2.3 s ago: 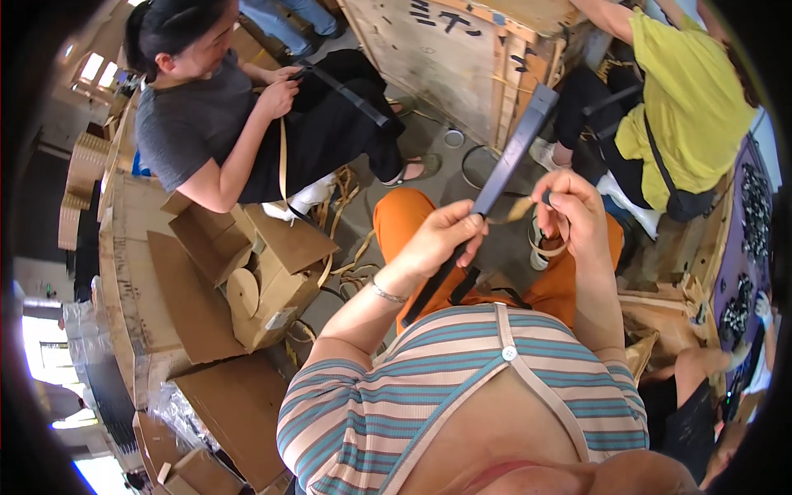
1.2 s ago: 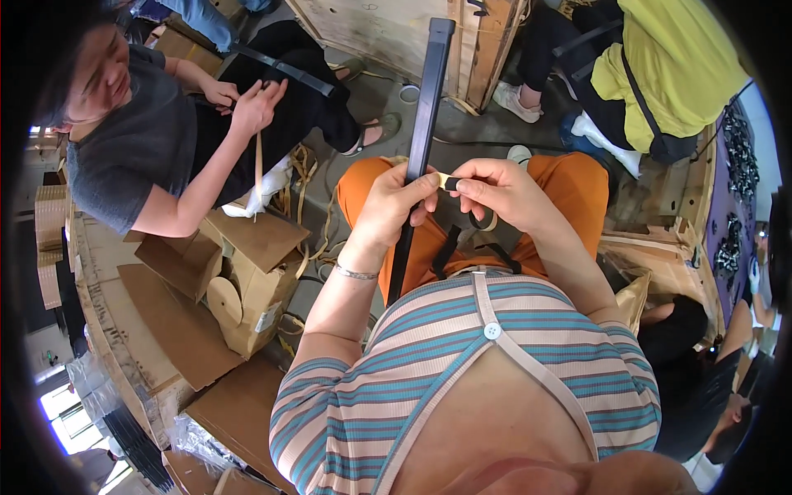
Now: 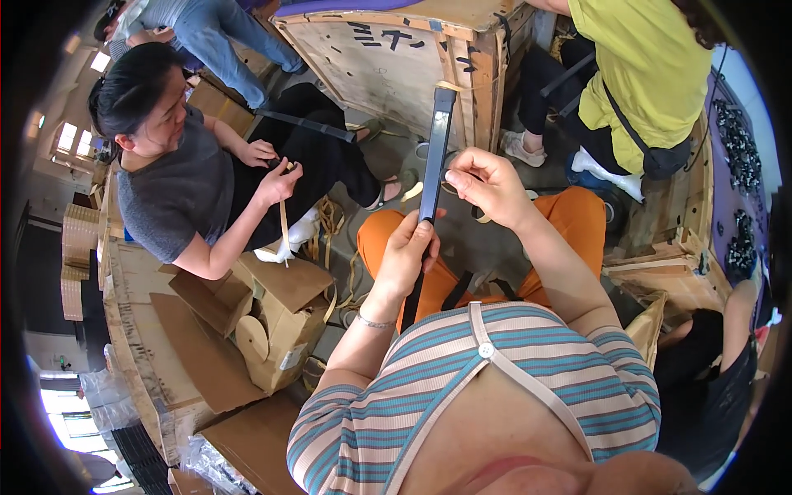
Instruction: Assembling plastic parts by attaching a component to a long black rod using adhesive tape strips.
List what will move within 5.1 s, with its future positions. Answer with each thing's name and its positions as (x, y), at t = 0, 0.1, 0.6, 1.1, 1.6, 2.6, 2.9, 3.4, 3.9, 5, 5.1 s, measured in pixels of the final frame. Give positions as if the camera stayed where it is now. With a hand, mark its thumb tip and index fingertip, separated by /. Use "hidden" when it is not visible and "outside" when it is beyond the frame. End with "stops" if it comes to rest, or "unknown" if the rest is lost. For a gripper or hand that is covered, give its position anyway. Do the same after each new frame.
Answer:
long black rod: (428, 208) (429, 208) (429, 212) (439, 208) (422, 205) (416, 209) (422, 220) (399, 217) (418, 221) (467, 234) (432, 205)
black adhesive tape strip with tan backing: (450, 177) (451, 177) (451, 178) (450, 173) (446, 174) (454, 168) (469, 175) (482, 188) (474, 185) (401, 194) (448, 161)
left hand: (427, 219)/(443, 214) (428, 220)/(443, 215) (429, 221)/(444, 217) (441, 225)/(449, 235) (432, 225)/(427, 225) (407, 215)/(433, 219) (404, 230)/(428, 232) (381, 233)/(414, 248) (393, 231)/(428, 267) (442, 252)/(463, 283) (416, 209)/(434, 250)
right hand: (449, 175)/(453, 180) (448, 176)/(452, 181) (448, 172)/(453, 179) (448, 173)/(459, 183) (448, 172)/(456, 181) (460, 169)/(473, 177) (480, 180)/(491, 185) (498, 191)/(511, 199) (485, 187)/(493, 189) (420, 190)/(410, 202) (453, 161)/(435, 169)

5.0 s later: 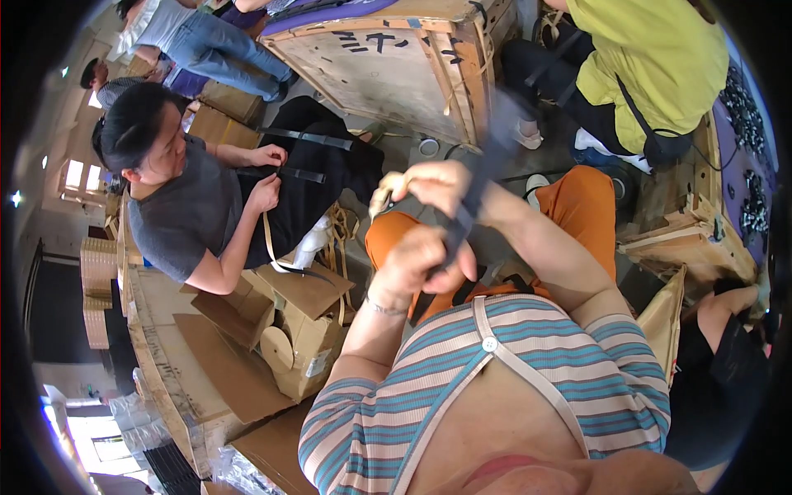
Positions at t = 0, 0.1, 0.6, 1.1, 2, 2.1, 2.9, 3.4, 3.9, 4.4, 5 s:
long black rod: (462, 223) (423, 198) (435, 194) (369, 151) (407, 169) (407, 175) (411, 176) (412, 176) (418, 179) (444, 174) (413, 187)
black adhesive tape strip with tan backing: (396, 192) (437, 153) (448, 150) (444, 191) (431, 189) (440, 175) (428, 181) (431, 183) (431, 183) (458, 187) (426, 184)
left hand: (437, 243)/(464, 273) (408, 204)/(430, 242) (415, 202)/(434, 245) (402, 195)/(408, 189) (430, 201)/(428, 201) (420, 198)/(425, 197) (411, 202)/(429, 205) (415, 202)/(431, 212) (419, 207)/(433, 221) (443, 201)/(457, 215) (416, 220)/(421, 221)
right hand: (414, 186)/(406, 198) (441, 153)/(425, 163) (439, 159)/(422, 161) (452, 196)/(430, 205) (441, 188)/(438, 201) (444, 173)/(442, 186) (429, 179)/(435, 189) (426, 179)/(434, 185) (428, 182)/(436, 185) (452, 174)/(451, 182) (433, 182)/(433, 186)

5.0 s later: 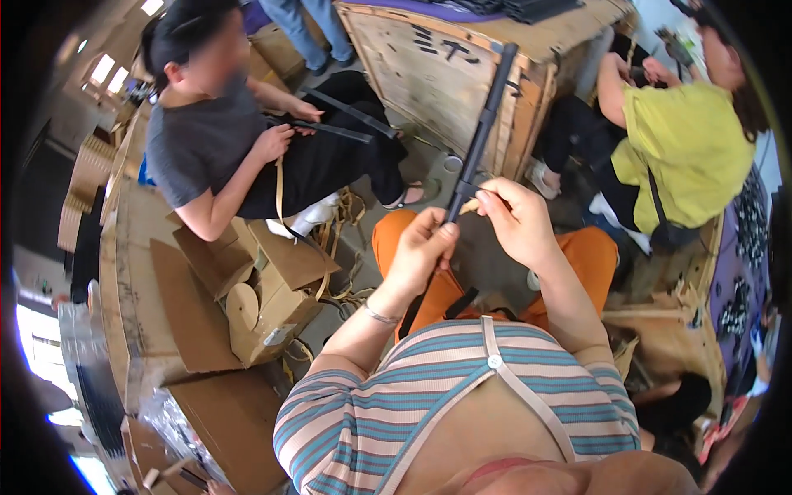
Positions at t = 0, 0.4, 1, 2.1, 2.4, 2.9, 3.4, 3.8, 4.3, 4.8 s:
long black rod: (460, 193) (444, 197) (449, 192) (446, 186) (446, 194) (449, 197) (461, 194) (467, 203) (463, 194) (483, 166)
black adhesive tape strip with tan backing: (475, 194) (485, 198) (487, 196) (496, 206) (490, 205) (481, 204) (471, 206) (439, 214) (476, 191) (515, 172)
left hand: (454, 224)/(455, 227) (430, 218)/(448, 231) (440, 208)/(455, 217) (432, 199)/(447, 216) (421, 205)/(446, 229) (424, 206)/(451, 239) (435, 212)/(458, 245) (436, 224)/(449, 270) (442, 208)/(443, 244) (448, 251)/(450, 259)
right hand: (483, 195)/(480, 199) (491, 203)/(494, 214) (491, 200)/(497, 214) (504, 209)/(511, 225) unknown

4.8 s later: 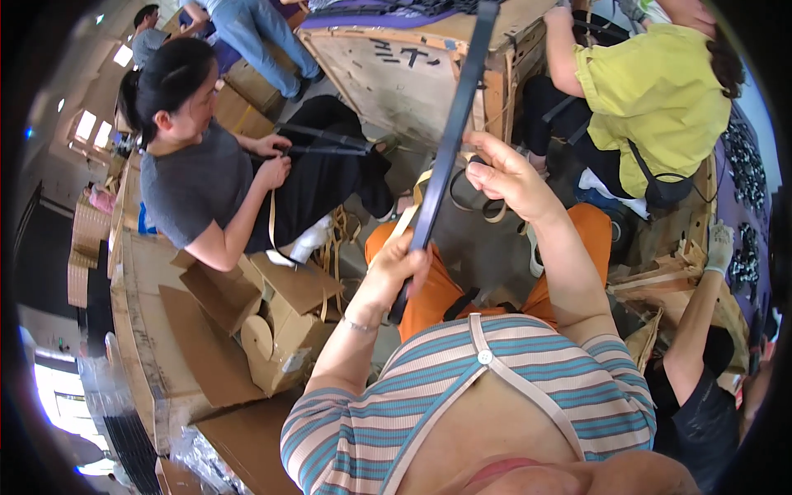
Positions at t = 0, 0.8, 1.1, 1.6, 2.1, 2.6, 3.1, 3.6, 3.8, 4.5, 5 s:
long black rod: (443, 163) (375, 156) (397, 156) (417, 163) (419, 167) (412, 164) (438, 148) (421, 142) stops
black adhesive tape strip with tan backing: (473, 162) (437, 226) (435, 233) (428, 193) (428, 194) (420, 191) (442, 198) (432, 176) (431, 182) stops
left hand: (425, 252)/(430, 259) (421, 209)/(404, 211) (431, 220)/(418, 220) (426, 226)/(424, 229) (426, 230)/(425, 231) (422, 227)/(423, 225) (441, 236)/(441, 243) (397, 237)/(416, 192) (419, 238)/(422, 202) (400, 222)/(418, 227) (405, 211)/(425, 223)
right hand: (473, 164)/(455, 144) (442, 235)/(445, 238) (441, 231)/(442, 236) (431, 193)/(437, 199) (427, 194)/(437, 201) (420, 192)/(431, 198) (444, 189)/(449, 199) (424, 162)/(431, 174) (426, 172)/(432, 180) (440, 185)/(454, 190) (439, 183)/(454, 188)

